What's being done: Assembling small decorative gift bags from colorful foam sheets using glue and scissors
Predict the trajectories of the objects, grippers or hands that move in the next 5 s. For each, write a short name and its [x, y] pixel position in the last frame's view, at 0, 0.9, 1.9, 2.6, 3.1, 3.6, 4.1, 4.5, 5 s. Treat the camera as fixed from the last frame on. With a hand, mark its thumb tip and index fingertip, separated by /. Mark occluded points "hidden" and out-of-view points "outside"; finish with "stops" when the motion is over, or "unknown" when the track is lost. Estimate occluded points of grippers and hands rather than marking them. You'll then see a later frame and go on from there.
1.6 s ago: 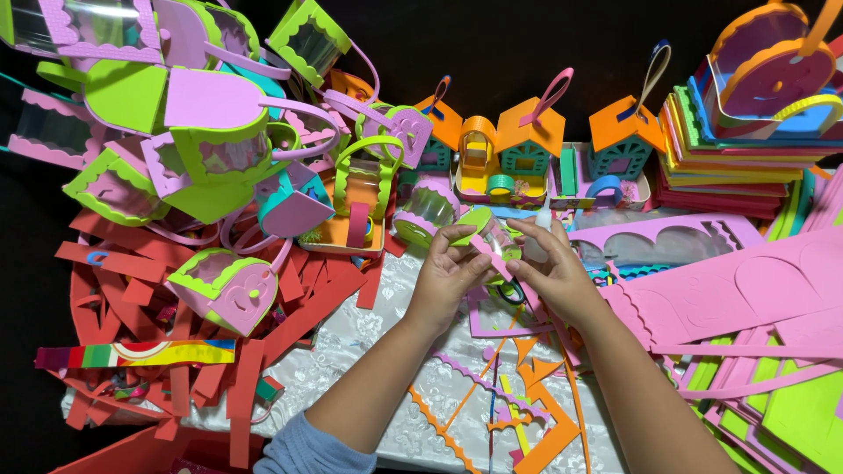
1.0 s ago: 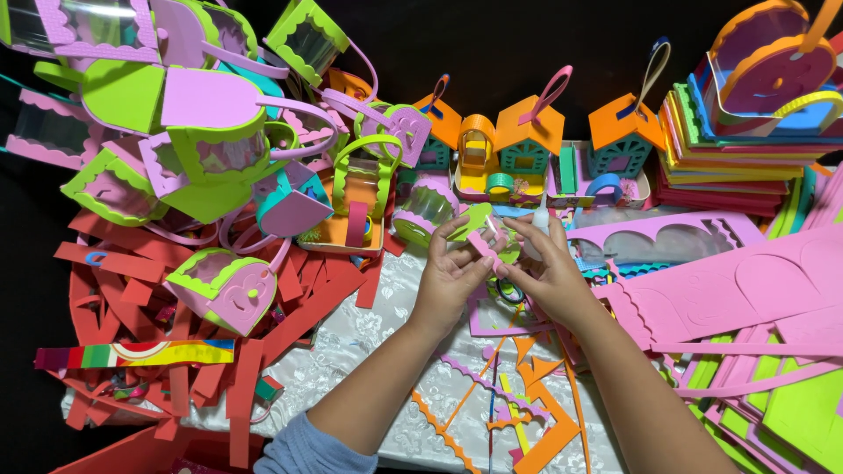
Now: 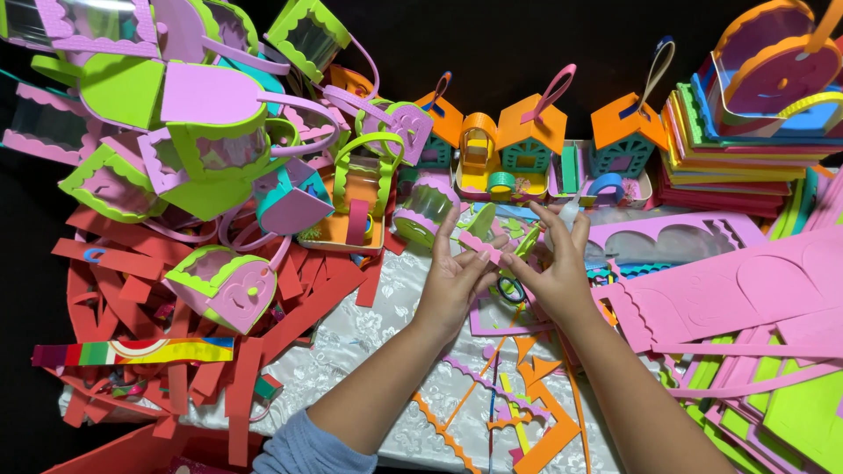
green foam and clear plastic gift bag: [501, 234] [501, 236] [492, 230] [499, 271] [511, 265] [472, 258] [452, 248] [457, 255] [480, 288]
small black-handled scissors: [510, 287] [510, 287] [510, 287] hidden hidden hidden [508, 275] [507, 261] [536, 243]
small white glue bottle: [569, 213] [567, 215] [597, 203] [566, 232] stops
left hand: [487, 254]/[454, 207] [483, 262]/[447, 221] [471, 249]/[439, 208] [458, 248]/[473, 240] [478, 261]/[481, 224] [446, 235]/[457, 216] [438, 227]/[444, 209] [442, 230]/[440, 221] [474, 253]/[472, 244]
right hand: [502, 258]/[531, 205] [499, 260]/[530, 205] [576, 231]/[564, 196] [529, 270]/[506, 223] [540, 246]/[515, 227] [512, 286]/[516, 283] [509, 282]/[521, 272] [507, 278]/[528, 275] [526, 253]/[522, 251]

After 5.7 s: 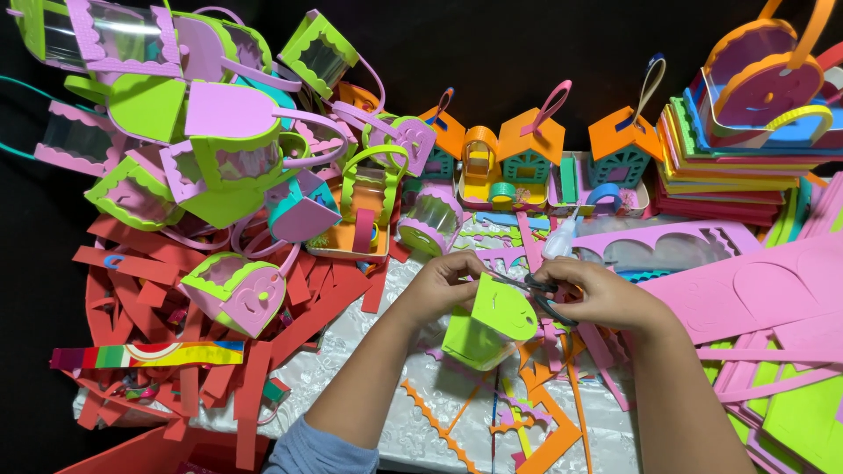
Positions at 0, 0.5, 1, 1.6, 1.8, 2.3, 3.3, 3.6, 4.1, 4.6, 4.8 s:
green foam and clear plastic gift bag: [490, 323] [492, 324] [492, 324] [490, 326] [489, 324] [482, 314] [486, 285] [512, 259] [513, 256] [492, 239] [494, 239]
small black-handled scissors: [537, 291] [537, 292] [540, 292] [537, 292] [536, 291] [534, 270] [522, 297] stops
left hand: [490, 287]/[490, 283] [491, 288]/[486, 284] [493, 286]/[489, 284] [489, 287]/[482, 283] [490, 287]/[483, 283] [489, 276]/[485, 271] [478, 255]/[469, 259] [485, 264]/[487, 239] [522, 316]/[501, 230] [460, 244]/[456, 209] [462, 247]/[464, 218]
right hand: [539, 310]/[546, 301] [534, 312]/[543, 303] [546, 303]/[545, 299] [545, 306]/[532, 292] [548, 302]/[530, 287] [537, 286]/[531, 277] [488, 328]/[514, 245] [506, 297]/[548, 226] [513, 281]/[543, 226] [533, 262]/[530, 228] [528, 265]/[525, 235]

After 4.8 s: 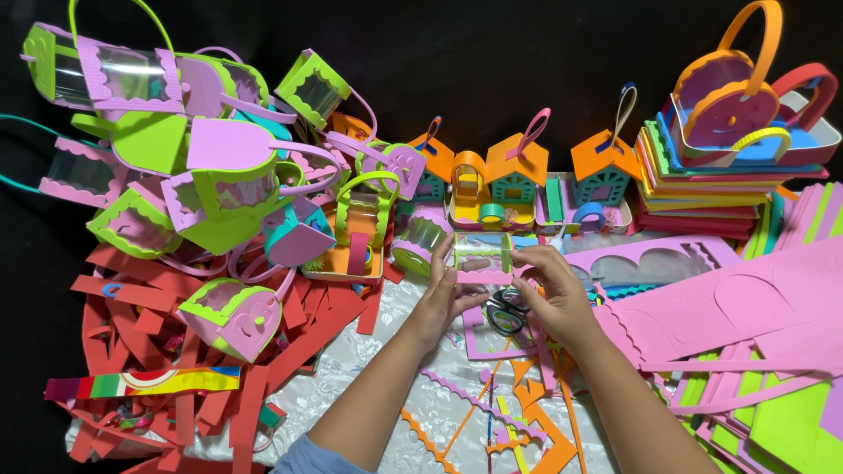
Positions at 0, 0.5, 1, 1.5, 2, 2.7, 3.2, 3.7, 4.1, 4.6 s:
green foam and clear plastic gift bag: [482, 257] [489, 265] [483, 263] [477, 251] [531, 243] [460, 257] [478, 270] [492, 275] [483, 272] [488, 267]
small white glue bottle: [555, 244] [555, 244] [555, 244] [555, 244] [555, 244] [555, 244] [555, 244] [555, 244] [555, 244] [540, 265]
pink scalloped foam strip: hidden hidden hidden hidden hidden hidden [550, 284] [542, 276] [497, 293] [477, 282]
left hand: [451, 265]/[453, 237] [473, 288]/[453, 234] [482, 291]/[452, 232] [463, 276]/[440, 227] [471, 286]/[457, 232] [410, 254]/[442, 239] [474, 286]/[462, 244] [495, 300]/[482, 257] [499, 311]/[502, 274] [476, 290]/[480, 276]
right hand: [516, 281]/[511, 252] [527, 280]/[526, 237] [525, 275]/[521, 240] [506, 283]/[499, 250] [542, 254]/[535, 258] [549, 291]/[550, 283] [555, 299]/[554, 289] [562, 262]/[560, 251] [517, 289]/[516, 281] [540, 259]/[540, 251]

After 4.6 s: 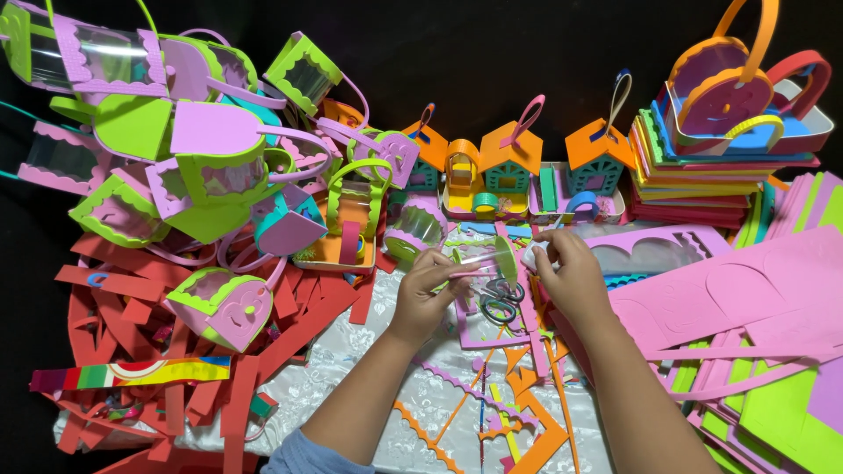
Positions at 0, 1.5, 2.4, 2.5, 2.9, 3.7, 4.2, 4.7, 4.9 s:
small white glue bottle: [535, 254] [557, 235] [549, 259] [546, 260] [542, 259] [542, 261] [549, 262] [542, 265] [539, 266]
left hand: [470, 280]/[475, 266] [466, 267]/[464, 261] [483, 289]/[471, 295] [483, 289]/[471, 295] [482, 290]/[471, 295] [480, 289]/[470, 295] [475, 281]/[467, 290] stops
right hand: [535, 250]/[535, 241] [566, 233]/[568, 224] [546, 257]/[536, 255] [545, 258]/[534, 258] [538, 256]/[526, 257] [538, 258]/[525, 258] [546, 260]/[533, 260] [540, 263]/[526, 265] [537, 263]/[523, 263]

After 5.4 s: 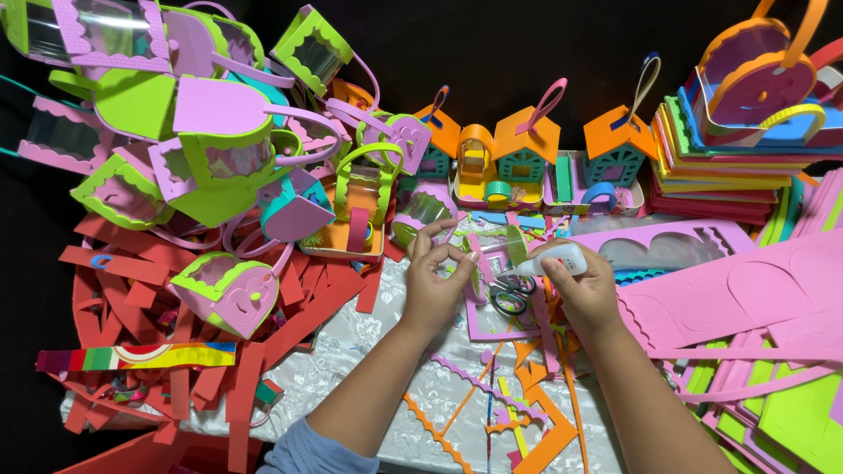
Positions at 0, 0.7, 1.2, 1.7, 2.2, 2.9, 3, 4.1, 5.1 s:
small white glue bottle: [553, 262] [547, 263] [544, 263] [548, 260] [557, 255] [559, 255] [582, 244] [565, 240] hidden
pink scalloped foam strip: [479, 261] [476, 256] [477, 257] [479, 259] [489, 264] [496, 273] [496, 272] [476, 254] [525, 234]
left hand: [475, 258]/[469, 268] [472, 253]/[466, 264] [473, 254]/[465, 264] [475, 256]/[469, 266] [486, 263]/[477, 272] [493, 272]/[485, 278] [490, 269]/[482, 275] [466, 252]/[459, 271] [493, 288]/[473, 223]
right hand: [546, 256]/[531, 257] [542, 255]/[529, 261] [538, 257]/[525, 263] [543, 255]/[529, 255] [555, 249]/[539, 248] [556, 248]/[541, 246] [579, 240]/[574, 234] [504, 273]/[499, 274] [553, 239]/[558, 242]

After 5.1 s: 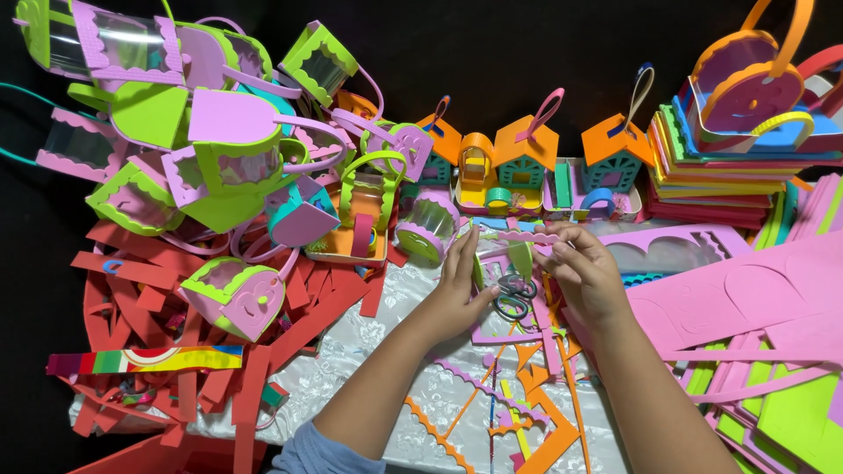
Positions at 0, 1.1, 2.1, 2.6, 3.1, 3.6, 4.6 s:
green foam and clear plastic gift bag: [501, 255] [496, 249] [496, 247] [495, 246] [490, 240] [494, 244] [495, 247]
pink scalloped foam strip: [527, 238] [516, 271] [517, 269] [516, 266] [512, 258] stops
left hand: [495, 291]/[476, 228] [480, 259]/[470, 224] [500, 277]/[472, 228] [497, 273]/[469, 226] [486, 263]/[461, 222] stops
right hand: [554, 243]/[559, 246] [544, 267]/[549, 268] [539, 266]/[545, 267] [534, 262]/[540, 266] [543, 254]/[547, 250] [525, 258]/[526, 253] [532, 254]/[529, 252]

